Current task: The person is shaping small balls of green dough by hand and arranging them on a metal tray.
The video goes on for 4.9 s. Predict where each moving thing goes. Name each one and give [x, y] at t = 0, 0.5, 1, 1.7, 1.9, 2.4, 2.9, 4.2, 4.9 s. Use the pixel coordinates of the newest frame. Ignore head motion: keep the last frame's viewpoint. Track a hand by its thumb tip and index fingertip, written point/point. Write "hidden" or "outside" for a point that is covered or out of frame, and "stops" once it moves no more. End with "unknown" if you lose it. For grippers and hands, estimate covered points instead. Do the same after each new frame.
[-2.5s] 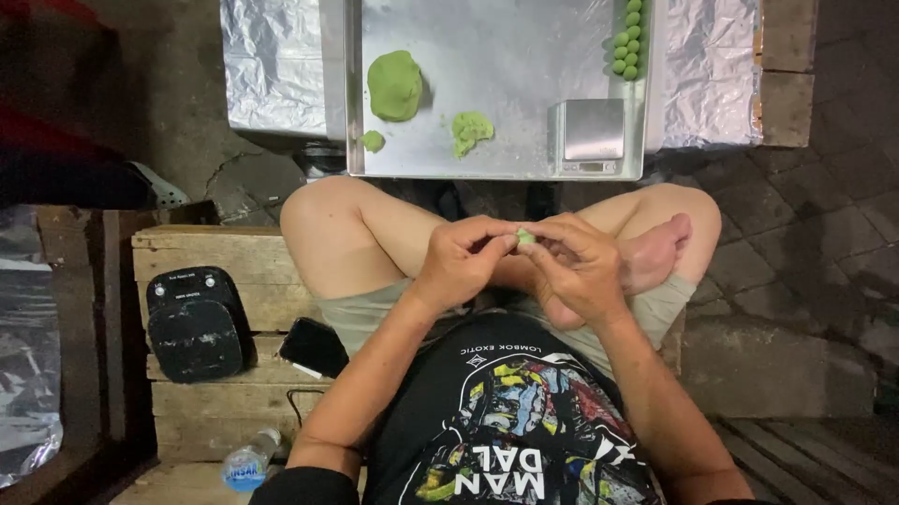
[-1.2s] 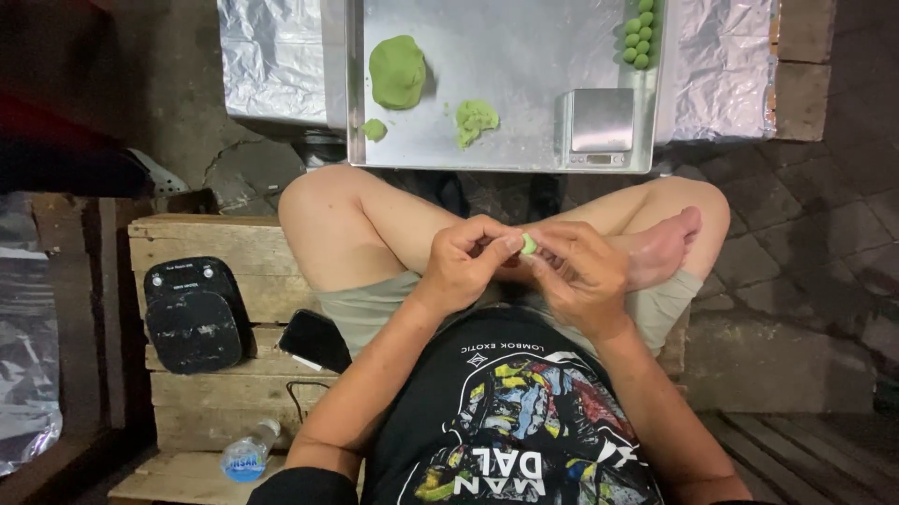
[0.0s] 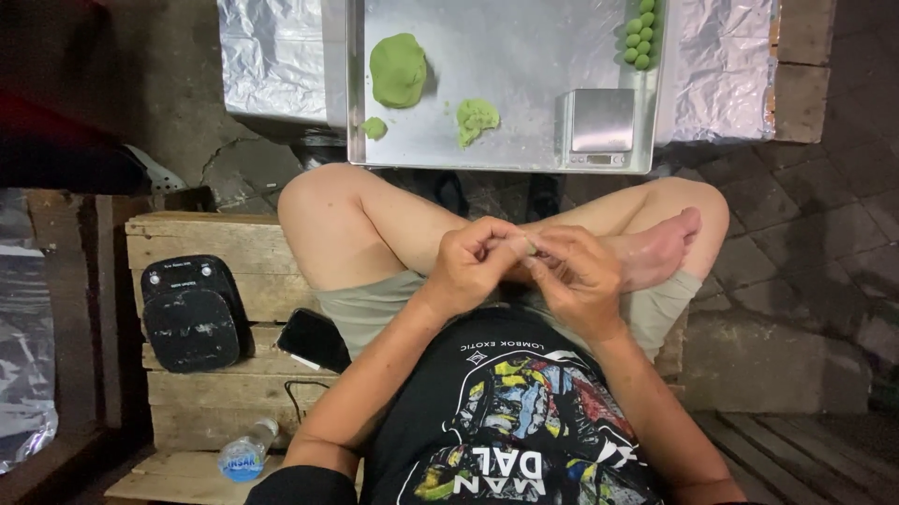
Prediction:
left hand: [521, 244]/[523, 241] [516, 232]/[524, 236] [523, 248]/[526, 236] [516, 237]/[526, 233] [512, 224]/[531, 228] [511, 238]/[525, 229] [512, 237]/[524, 233] [518, 259]/[518, 255] [521, 250]/[527, 245]

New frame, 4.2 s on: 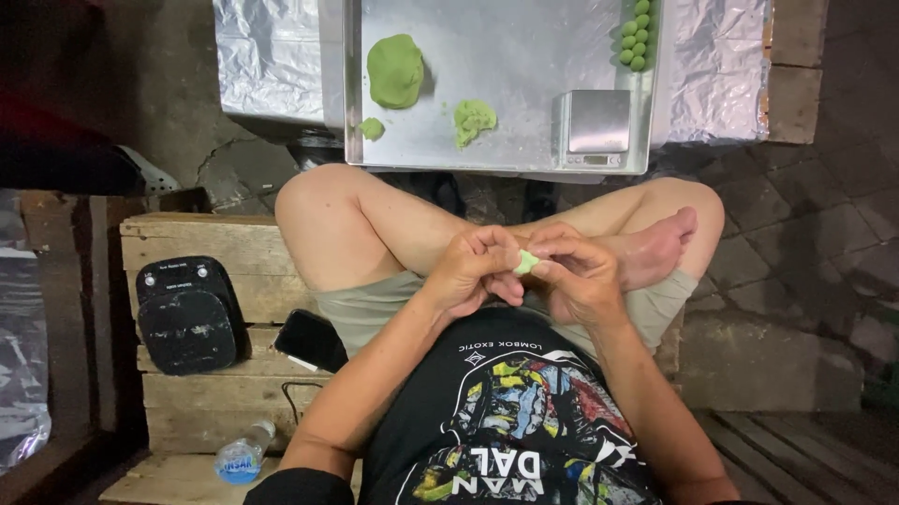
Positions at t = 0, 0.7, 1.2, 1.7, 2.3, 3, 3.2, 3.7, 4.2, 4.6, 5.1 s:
small piece of green dough: [525, 262] [528, 251] [523, 245] [525, 244] [521, 249] [527, 249] [526, 247] [527, 243] [519, 256] stops
left hand: [518, 258]/[517, 254] [521, 249]/[527, 244] [522, 246]/[527, 237] [517, 247]/[524, 232] [521, 255]/[524, 236] [522, 259]/[531, 235] [522, 257]/[520, 232] [524, 250]/[524, 238] [517, 262]/[516, 244] stops
right hand: [528, 268]/[536, 251] [526, 261]/[538, 244] [517, 256]/[526, 245] [527, 255]/[534, 240] [520, 260]/[529, 244] [533, 257]/[537, 241] [546, 253]/[545, 241] [536, 247]/[539, 234] [529, 254]/[519, 243] [529, 253]/[525, 238] [519, 263]/[522, 241]

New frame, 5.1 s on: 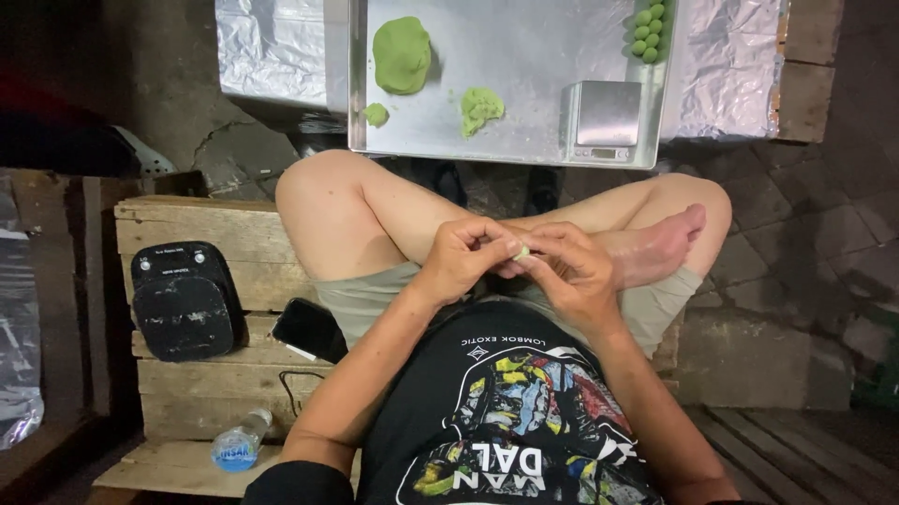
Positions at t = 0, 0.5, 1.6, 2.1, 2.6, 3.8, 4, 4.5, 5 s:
left hand: [517, 243]/[517, 244] [522, 238]/[524, 233] [519, 239]/[525, 238] [520, 241]/[519, 244] [520, 248]/[519, 239] [523, 242]/[527, 234] [525, 257]/[524, 238] [519, 259]/[520, 247] [514, 269]/[520, 260]

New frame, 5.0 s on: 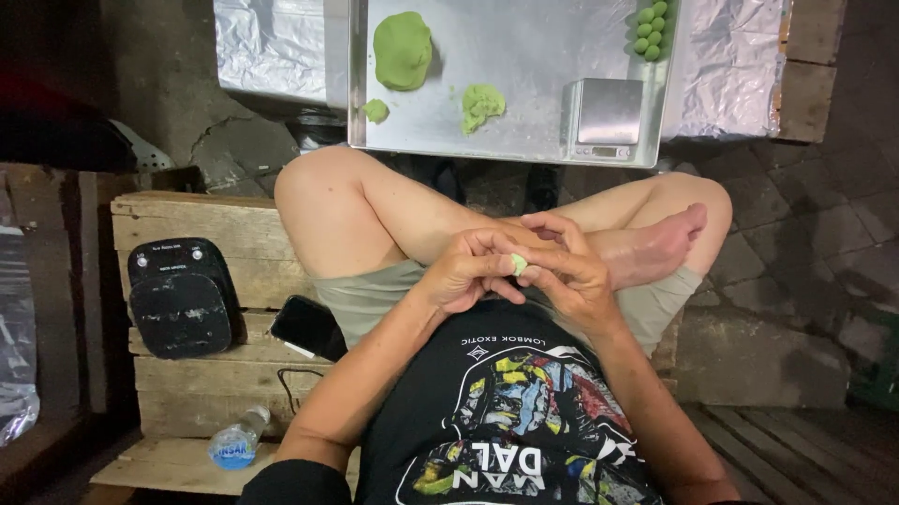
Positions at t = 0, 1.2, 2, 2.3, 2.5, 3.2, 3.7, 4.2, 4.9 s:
small piece of green dough: [518, 264] [523, 253] [526, 252] [525, 260] [527, 249] [527, 249] [480, 265] [516, 249] hidden
left hand: [514, 269]/[521, 259] [523, 261]/[520, 248] [527, 263]/[521, 241] [530, 260]/[531, 241] [522, 252]/[525, 232] [518, 249]/[520, 232] [461, 166]/[510, 136] [528, 277]/[530, 235] [544, 279]/[546, 260]
right hand: [522, 270]/[517, 247] [520, 266]/[528, 255] [528, 253]/[529, 245] [527, 251]/[531, 247] [551, 243]/[534, 235] [534, 259]/[537, 248] [484, 274]/[479, 269] [522, 248]/[537, 205] [515, 267]/[519, 267]

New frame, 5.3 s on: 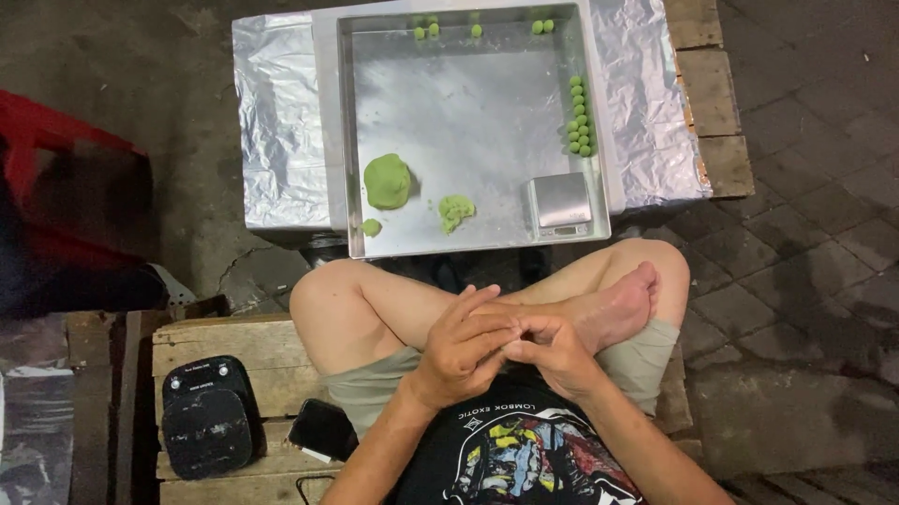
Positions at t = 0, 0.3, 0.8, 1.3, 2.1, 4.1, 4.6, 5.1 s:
left hand: [516, 345]/[518, 332] [516, 350]/[518, 336] [426, 277]/[430, 222] [413, 331]/[457, 244] [422, 342]/[483, 263] [422, 313]/[479, 261] [429, 319]/[490, 269] [415, 317]/[485, 252]
right hand: [501, 344]/[509, 342] [494, 350]/[500, 341] [466, 354]/[450, 313] [469, 452]/[452, 287] [457, 456]/[446, 324] [469, 443]/[457, 327] [462, 462]/[439, 350] [452, 465]/[435, 355]

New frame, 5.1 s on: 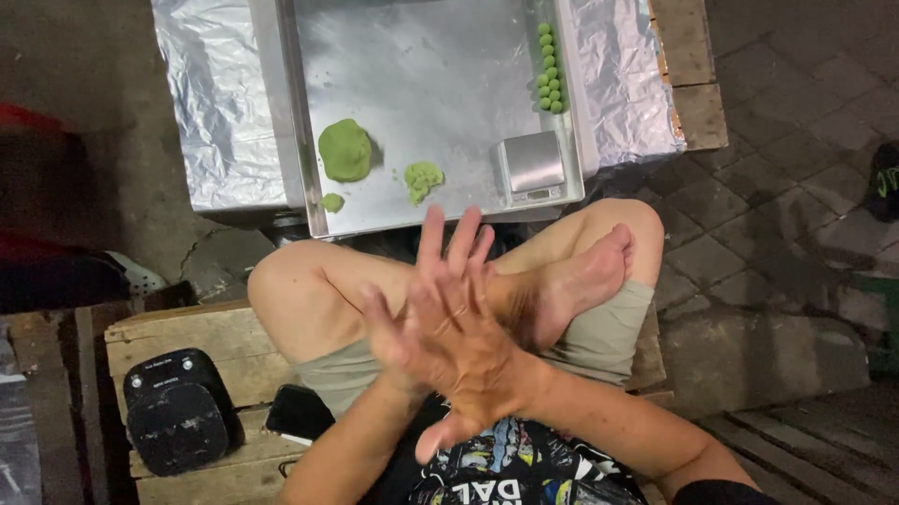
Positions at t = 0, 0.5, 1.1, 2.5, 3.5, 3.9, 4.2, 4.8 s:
small piece of green dough: hidden hidden hidden hidden hidden [437, 319] [447, 316] [469, 290]
left hand: [378, 305]/[452, 228] [391, 302]/[460, 239] [397, 312]/[432, 240] [419, 422]/[401, 304] [436, 253]/[513, 265] [403, 242]/[454, 206] [407, 249]/[463, 221] [474, 292]/[468, 293]
right hand: [428, 458]/[400, 347] [446, 442]/[418, 322] [429, 455]/[396, 336] [629, 313]/[506, 251] [430, 445]/[369, 328] [437, 323]/[423, 288] [451, 318]/[454, 304] [476, 301]/[479, 284]

